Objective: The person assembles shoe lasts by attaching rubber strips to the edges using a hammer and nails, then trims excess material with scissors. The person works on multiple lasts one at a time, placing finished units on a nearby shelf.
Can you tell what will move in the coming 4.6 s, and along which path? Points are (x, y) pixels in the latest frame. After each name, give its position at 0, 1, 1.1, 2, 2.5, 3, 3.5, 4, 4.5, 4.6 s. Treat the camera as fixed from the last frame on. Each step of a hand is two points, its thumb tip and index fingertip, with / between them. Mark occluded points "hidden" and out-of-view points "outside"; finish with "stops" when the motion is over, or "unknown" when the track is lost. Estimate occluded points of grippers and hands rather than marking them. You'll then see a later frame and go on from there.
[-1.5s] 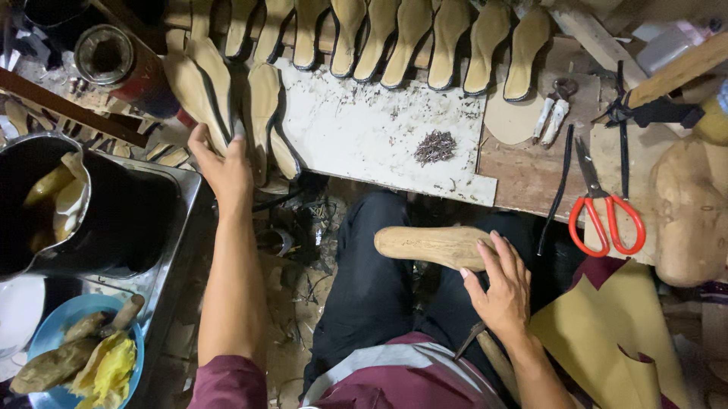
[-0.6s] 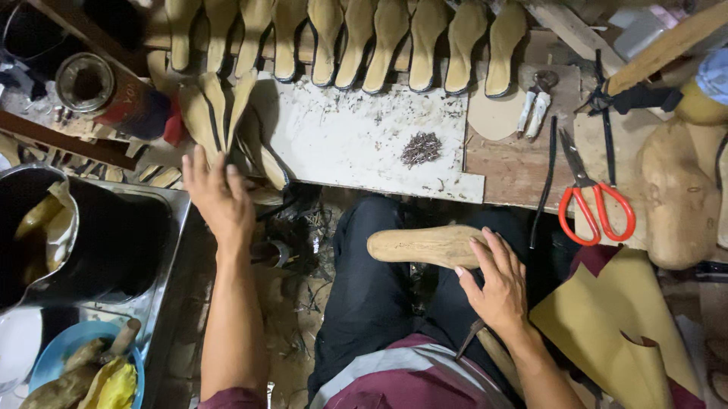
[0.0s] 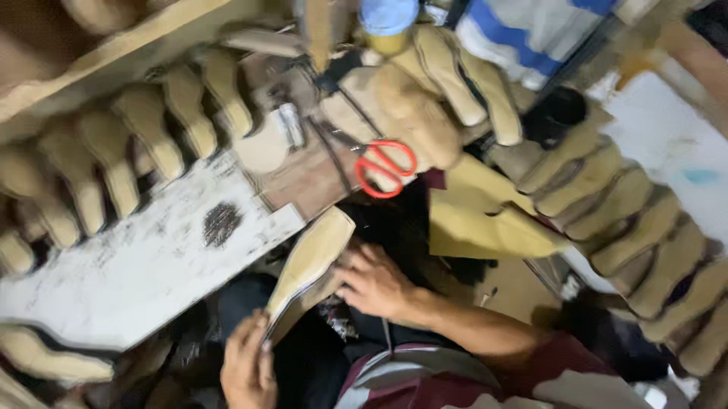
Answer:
wooden shoe last: (309, 298) (313, 289) (317, 293) (309, 266) (316, 264) (318, 266) (312, 248) (321, 271) stops
tan insole with black face: (307, 264) (335, 250) (345, 253) (321, 231) (371, 222) (367, 226) (379, 219) (363, 229) (368, 218) (352, 215)
bunch of tan black-edged insoles: (40, 366) (40, 366) (40, 366) (40, 366) (40, 366) (40, 366) (40, 366) (40, 366) outside outside
left hand: (263, 341)/(264, 319) (299, 323)/(277, 290) (295, 326)/(279, 289) (280, 303)/(253, 279) (266, 283)/(256, 272) (264, 280)/(264, 277) (253, 262)/(271, 283) (290, 322)/(269, 295) (27, 396)/(63, 365) (32, 371)/(63, 347)
right hand: (342, 294)/(333, 270) (333, 280)/(323, 264) (332, 277)/(327, 264) (308, 252)/(301, 237) (339, 182)/(318, 200) (338, 188)/(316, 204) (350, 182)/(329, 198) (339, 200)/(322, 203) (379, 222)/(359, 207) (373, 218)/(349, 211)

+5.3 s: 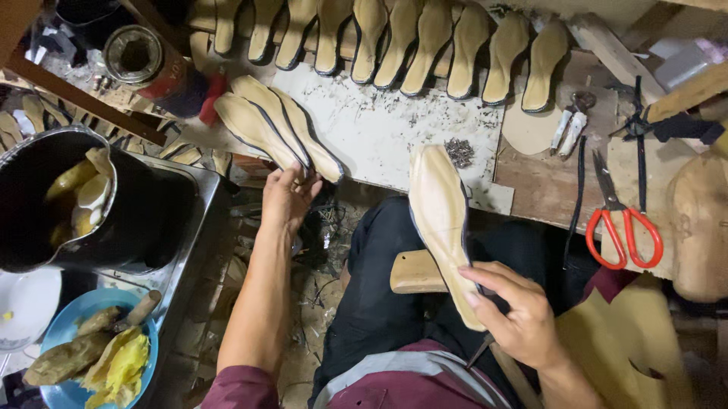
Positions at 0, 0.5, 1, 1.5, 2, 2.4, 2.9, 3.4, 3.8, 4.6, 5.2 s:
wooden shoe last: (430, 273) (430, 273) (430, 273) (430, 273) (430, 273) (430, 273) (430, 273) (430, 273) (430, 273) (457, 288) (455, 283)
tan insole with black face: (446, 227) (312, 122) (286, 158) (378, 289) (382, 299) (382, 300) (383, 297) (499, 255) (468, 253) outside outside
bunch of tan black-edged insoles: (273, 127) (271, 142) (293, 148) (355, 296) (372, 310) (376, 315) (382, 315) (489, 268) (474, 259) outside outside
left hand: (294, 161)/(292, 165) (303, 176)/(313, 168) (304, 191)/(309, 186) (314, 262)/(310, 211) (341, 262)/(335, 227) (350, 259)/(352, 233) (336, 259)/(334, 236) (379, 254)/(392, 207) (452, 297)/(448, 251) (434, 310)/(437, 278) (425, 315)/(439, 280)
right hand: (472, 296)/(466, 270) (356, 193)/(355, 163) (326, 186)/(330, 146) (403, 350)/(402, 297) (406, 359)/(403, 311) (401, 365)/(402, 314) (435, 343)/(418, 311) (553, 338)/(550, 301) (499, 328)/(507, 295) outside outside

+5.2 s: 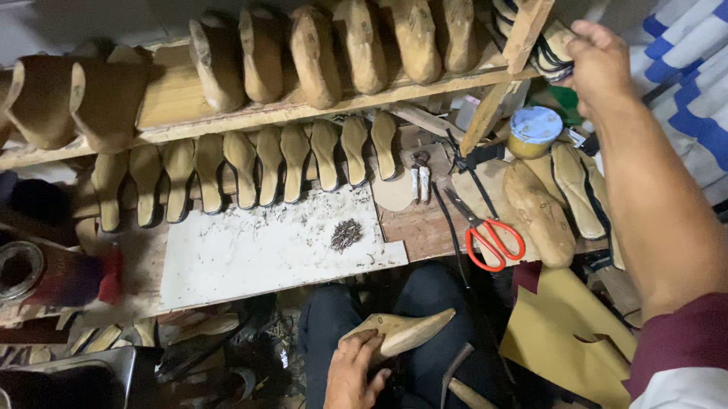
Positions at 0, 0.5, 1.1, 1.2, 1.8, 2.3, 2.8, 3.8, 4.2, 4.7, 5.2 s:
wooden shoe last: (398, 332) (400, 332) (393, 330) (394, 330) (395, 338) (394, 331) (393, 330) (400, 326) (396, 324) (394, 316) (388, 314)
bunch of tan black-edged insoles: (535, 40) (545, 41) hidden hidden hidden (557, 70) (557, 70) (557, 70) hidden hidden hidden
tan insole with black edging: (384, 144) (384, 144) (384, 144) (384, 144) (384, 144) (384, 144) (384, 144) (384, 144) (384, 144) (384, 144) (397, 135)
black insole with white label: hidden hidden hidden hidden hidden (570, 121) (586, 105) hidden hidden hidden hidden
left hand: (384, 375)/(380, 336) (372, 366)/(377, 324) (368, 361)/(357, 325) (367, 361)/(354, 324) (366, 369)/(351, 335) (367, 362)/(350, 330) (365, 361)/(349, 329) (372, 356)/(355, 323) (372, 354)/(351, 319) (367, 343)/(346, 311) (365, 341)/(342, 308)
right hand: (563, 28)/(570, 12) (553, 57)/(581, 23) unknown

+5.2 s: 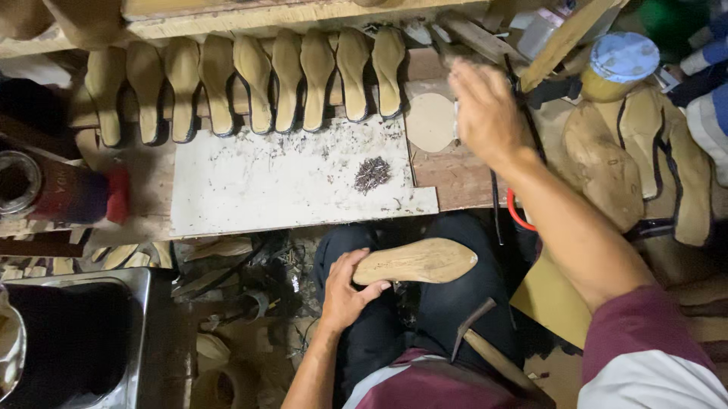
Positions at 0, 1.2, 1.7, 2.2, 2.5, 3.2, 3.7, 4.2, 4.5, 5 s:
wooden shoe last: (414, 262) (402, 262) (398, 264) (395, 263) (394, 264) (401, 267) (397, 263) (397, 270) (397, 268) (407, 268)
tan insole with black edging: (449, 57) (473, 256) (461, 255) (420, 257) (415, 255) (415, 259) (408, 281) (405, 290) (408, 287) (410, 264)
left hand: (386, 286)/(365, 251) (372, 284)/(356, 248) (370, 283)/(358, 248) (371, 280)/(358, 242) (370, 278)/(357, 239) (372, 267)/(355, 244) (355, 294)/(345, 273) (347, 303)/(337, 280) (351, 300)/(341, 276) (370, 269)/(361, 255)
right hand: (462, 96)/(450, 74) (430, 279)/(418, 270) (434, 260)/(431, 251) (398, 268)/(393, 257) (393, 267)/(386, 258) (388, 274)/(379, 263) (463, 281)/(467, 245) (462, 290)/(462, 261) (466, 287)/(467, 263) (415, 281)/(415, 263)

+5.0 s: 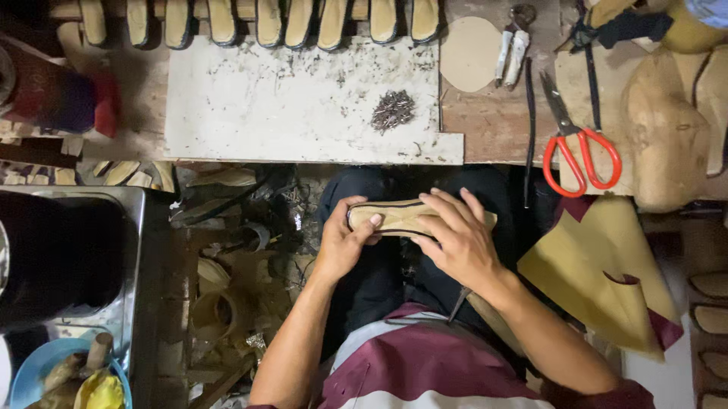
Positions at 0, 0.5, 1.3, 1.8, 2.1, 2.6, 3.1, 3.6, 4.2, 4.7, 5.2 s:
tan insole with black edging: (419, 218) (418, 214) (423, 211) (424, 212) (424, 209) (424, 209) (424, 208) (429, 207) (421, 210) (423, 210) (428, 209)
wooden-handled cobbler's hammer: (483, 315) (483, 315) (483, 315) (483, 315) (483, 315) (483, 315) (483, 315) (483, 315) (490, 314) (419, 257) (413, 251)
left hand: (376, 218)/(368, 202) (376, 213)/(367, 197) (378, 205)/(369, 190) (378, 204)/(371, 189) (376, 205)/(369, 188) (375, 209)/(368, 189) (368, 207)/(364, 190) (368, 208)/(366, 196) (376, 202)/(365, 188) (377, 205)/(368, 190) (374, 209)/(369, 192)
right hand: (422, 237)/(425, 218) (411, 229)/(415, 213) (408, 104)/(411, 100) (370, 187)/(372, 184) (359, 199)/(361, 194) (356, 199)/(362, 196) (353, 204)/(358, 196) (352, 207)/(357, 202) (473, 325)/(467, 278) (425, 277)/(428, 245) (409, 262)/(408, 224)

